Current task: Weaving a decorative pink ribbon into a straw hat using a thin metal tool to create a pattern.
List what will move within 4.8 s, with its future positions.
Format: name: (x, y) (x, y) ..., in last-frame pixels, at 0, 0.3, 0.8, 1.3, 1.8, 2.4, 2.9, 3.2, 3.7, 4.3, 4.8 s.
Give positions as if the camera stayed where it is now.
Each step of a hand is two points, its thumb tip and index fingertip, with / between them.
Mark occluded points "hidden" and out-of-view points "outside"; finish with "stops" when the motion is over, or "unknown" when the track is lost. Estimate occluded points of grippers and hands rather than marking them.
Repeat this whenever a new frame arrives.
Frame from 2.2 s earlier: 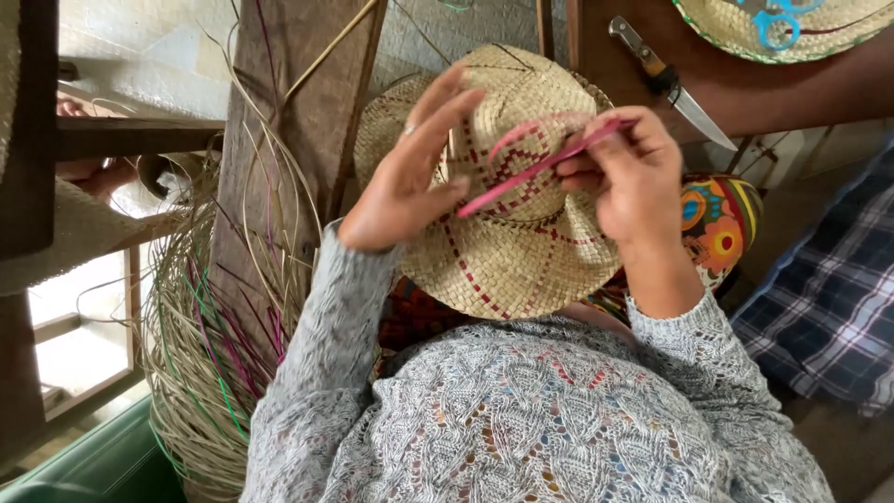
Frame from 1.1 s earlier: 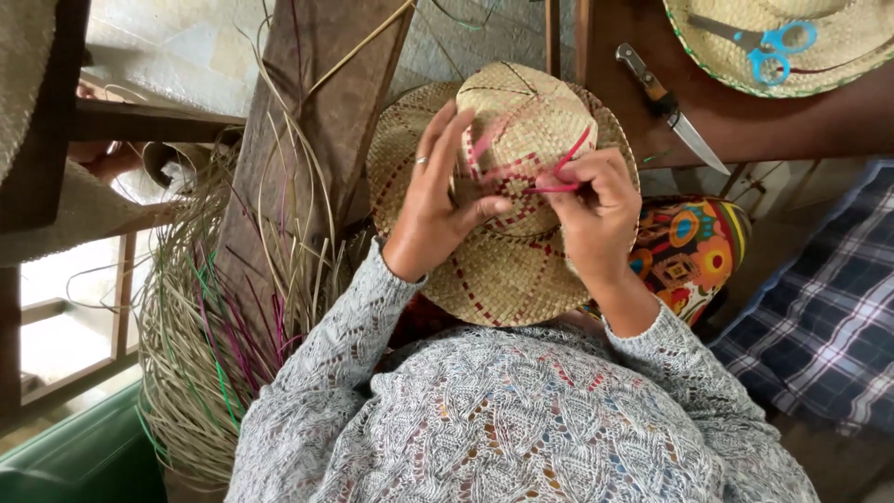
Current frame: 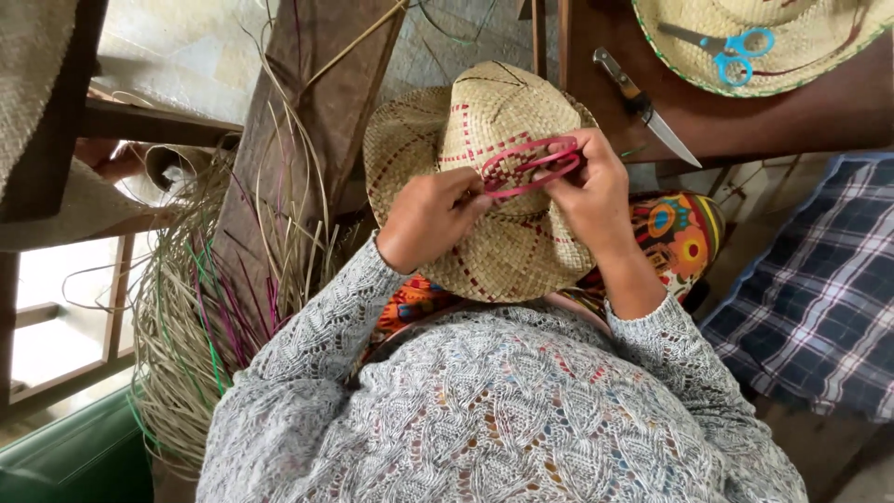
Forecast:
straw hat with red stitched pattern: (492, 179) (493, 179) (490, 181) (490, 181) (479, 169) (475, 161) (477, 163) (476, 161) (475, 165) (474, 170) (484, 171)
pink ribbon strip: (535, 163) (528, 166) (523, 166) (524, 187) (516, 198) (507, 182) (512, 185) (515, 186) (520, 190) (528, 206) (528, 216)
knife with black wrapping: (643, 106) (643, 106) (642, 108) (754, 182) (609, 266) (571, 287) (548, 288) (545, 283) (534, 276) (560, 284) (627, 248)
left hand: (495, 205)/(484, 201) (442, 260)/(438, 264) (429, 262)/(437, 252) (456, 253)/(452, 236) (460, 196)/(472, 198) (462, 187)/(466, 189) (462, 192)/(466, 187) (467, 196)/(469, 191) (475, 201)/(475, 201) (464, 207)/(467, 194) (486, 191)/(494, 197)
right hand: (527, 174)/(551, 150) (533, 177)/(558, 156) (657, 153)/(676, 118) (669, 173)/(687, 177) (536, 229)/(542, 220) (522, 244)/(521, 236) (509, 243)/(501, 234) (509, 239)/(497, 229) (510, 209)/(501, 217) (505, 238)/(498, 229) (554, 253)/(548, 244)

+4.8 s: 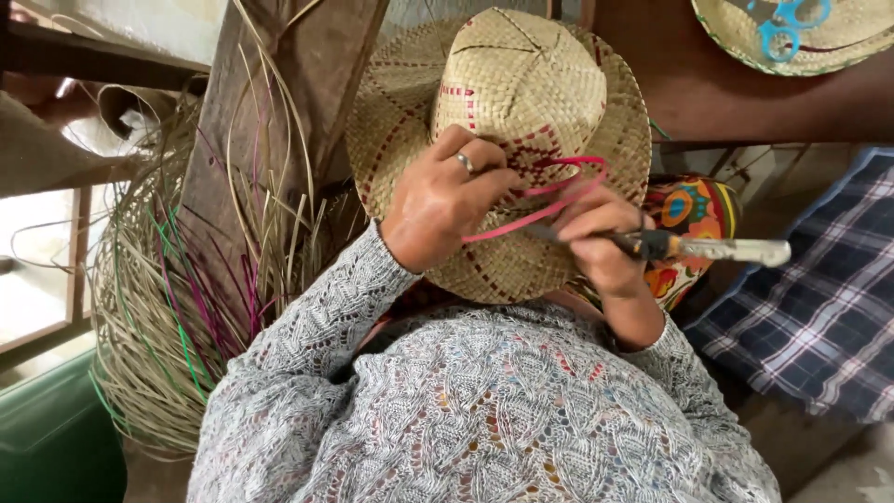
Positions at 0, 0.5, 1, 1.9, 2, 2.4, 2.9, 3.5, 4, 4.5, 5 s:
straw hat with red stitched pattern: (500, 148) (503, 148) (509, 152) (520, 154) (520, 151) (516, 153) (518, 149) (522, 151) stops
pink ribbon strip: (552, 207) (540, 150) (582, 152) (593, 191) (592, 186) (586, 151) (577, 189) (629, 191) (568, 152) (620, 145) (618, 149)
knife with black wrapping: (652, 245) (639, 191) (652, 187) (651, 187) (648, 188) (638, 186) stops
left hand: (507, 176)/(513, 182) (511, 175)/(511, 176) (512, 176)/(519, 180) (530, 175)/(529, 181) (526, 169)/(527, 176) (470, 198)/(487, 215) (490, 196)/(492, 201) (518, 174)/(522, 177) stops
right hand: (572, 246)/(565, 235) (567, 217)/(553, 204) (579, 212)/(564, 211) (575, 212)/(565, 205) (560, 195)/(564, 206) (570, 212)/(554, 201) (566, 216)/(555, 204) (569, 212)/(560, 205) (573, 218)/(559, 205) (569, 214)/(557, 202) (566, 214)/(555, 204)

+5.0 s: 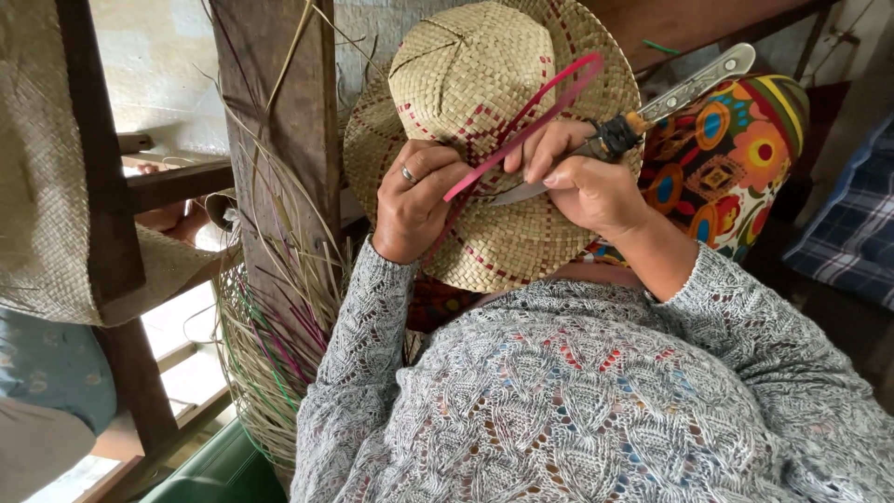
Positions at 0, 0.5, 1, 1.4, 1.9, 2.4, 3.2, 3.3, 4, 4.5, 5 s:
pink ribbon strip: (552, 108) (549, 109) (549, 110) (549, 109) (550, 107) (557, 105) (583, 123) (584, 123) (584, 131) (543, 93) (482, 172)
knife with black wrapping: (619, 134) (620, 135) (621, 136) (621, 136) (620, 136) (588, 236) (549, 269) (553, 269) (552, 258) (607, 250) (619, 154)
left hand: (453, 169)/(473, 170) (456, 170)/(472, 168) (455, 171)/(473, 167) (455, 166)/(474, 165) (456, 168)/(473, 166) (460, 188)/(472, 182) (452, 177)/(470, 181) (450, 176)/(470, 180) (463, 175)/(474, 175) (417, 167)/(400, 164) (460, 232)/(451, 226)
right hand: (547, 184)/(534, 179) (549, 186)/(533, 180) (551, 186)/(533, 180) (552, 185)/(536, 179) (550, 183)/(534, 180) (520, 195)/(507, 187) (516, 211)/(490, 214) (516, 212)/(495, 215) (514, 201)/(500, 205) (541, 219)/(527, 211) (529, 179)/(520, 181)

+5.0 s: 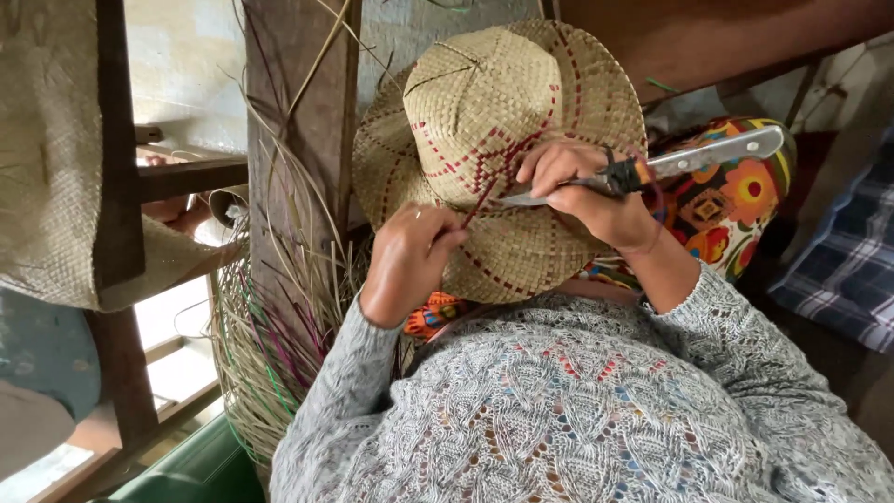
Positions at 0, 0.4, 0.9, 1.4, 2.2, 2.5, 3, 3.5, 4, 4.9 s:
straw hat with red stitched pattern: (497, 156) (497, 161) (499, 159) (503, 157) (498, 155) (495, 158) (479, 158) (471, 165) stops
pink ribbon strip: (492, 184) (484, 195) (534, 126) (484, 198) (480, 202) (529, 141) (469, 172) (485, 149) (490, 153) (455, 187)
knife with black wrapping: (626, 175) (624, 173) (623, 169) (624, 171) (629, 164) (680, 128) (631, 119) (631, 62) (644, 112) (625, 128)
left hand: (468, 240)/(459, 233) (459, 259)/(451, 239) (437, 285)/(434, 274) (470, 241)/(463, 241) (467, 255)/(458, 247) (492, 159)/(478, 107) (444, 142)/(430, 96) (415, 127)/(398, 61) (465, 183)/(446, 180) (447, 200)/(446, 195)
right hand: (539, 192)/(530, 194) (544, 194)/(535, 194) (541, 193)/(532, 195) (539, 196)/(531, 194) (545, 191)/(536, 191) (593, 153)/(585, 156) (541, 158)/(547, 167) (568, 120)/(557, 133) (571, 183)/(562, 179) (551, 185)/(542, 179)

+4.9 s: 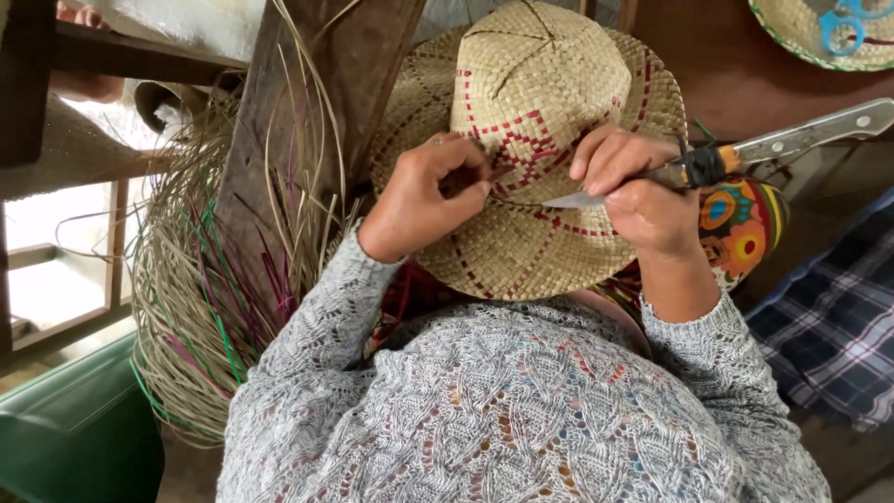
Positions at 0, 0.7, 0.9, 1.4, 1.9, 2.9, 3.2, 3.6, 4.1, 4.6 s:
pink ribbon strip: (499, 172) (417, 295) (417, 290) (419, 288) (417, 288) (415, 289) (416, 288) (415, 290) (415, 293) (416, 306)
knife with black wrapping: (704, 165) (704, 166) (704, 167) (704, 166) (668, 232) (628, 259) (628, 258) (587, 290) (576, 287) (574, 274)
left hand: (488, 185)/(489, 178) (510, 172)/(502, 171) (508, 177)/(497, 174) (505, 180)/(495, 175) (504, 183)/(495, 179) (503, 183)/(494, 181) (503, 182)/(495, 180) (506, 180)/(500, 174) stops
right hand: (604, 199)/(595, 190) (603, 200)/(594, 194) (603, 200)/(595, 194) (601, 197)/(596, 194) (582, 205)/(574, 199) (571, 220)/(552, 211) (568, 219)/(550, 210) (543, 242)/(538, 224) (541, 228)/(531, 219) (551, 210)/(536, 208)

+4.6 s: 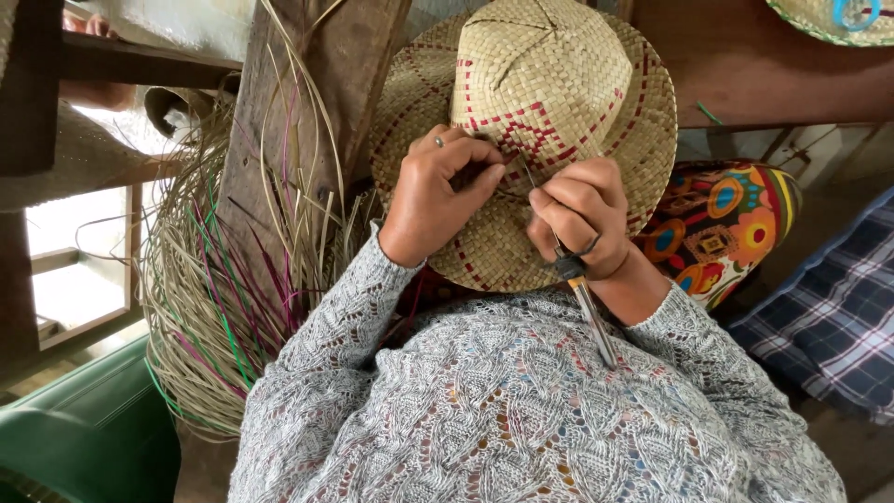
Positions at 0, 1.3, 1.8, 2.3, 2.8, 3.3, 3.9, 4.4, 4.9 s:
straw hat with red stitched pattern: (525, 142) (557, 202) (557, 202) (557, 202) (557, 202) (557, 202) (551, 180) (534, 180) (530, 173)
pink ribbon strip: (415, 300) (426, 182) (777, 154) (479, 55) (716, 145) (719, 171) (719, 133) (691, 106) (720, 139)
knife with black wrapping: (568, 265) (773, 54) stops
left hand: (502, 165)/(499, 161) (455, 81)/(480, 97) (568, 317)/(596, 173) (514, 115)/(568, 123) (600, 262)/(601, 205) (623, 267)/(629, 263) (580, 331)/(631, 286) (525, 312)/(562, 292) (416, 251)/(488, 235)
right hand: (547, 201)/(532, 199) (750, 71)/(766, 43) (610, 194)/(605, 229) (481, 324)/(510, 299) (658, 176)/(622, 186) (673, 190)/(638, 185) (667, 168)/(656, 182) (676, 153)/(689, 179) (704, 190)/(693, 204)

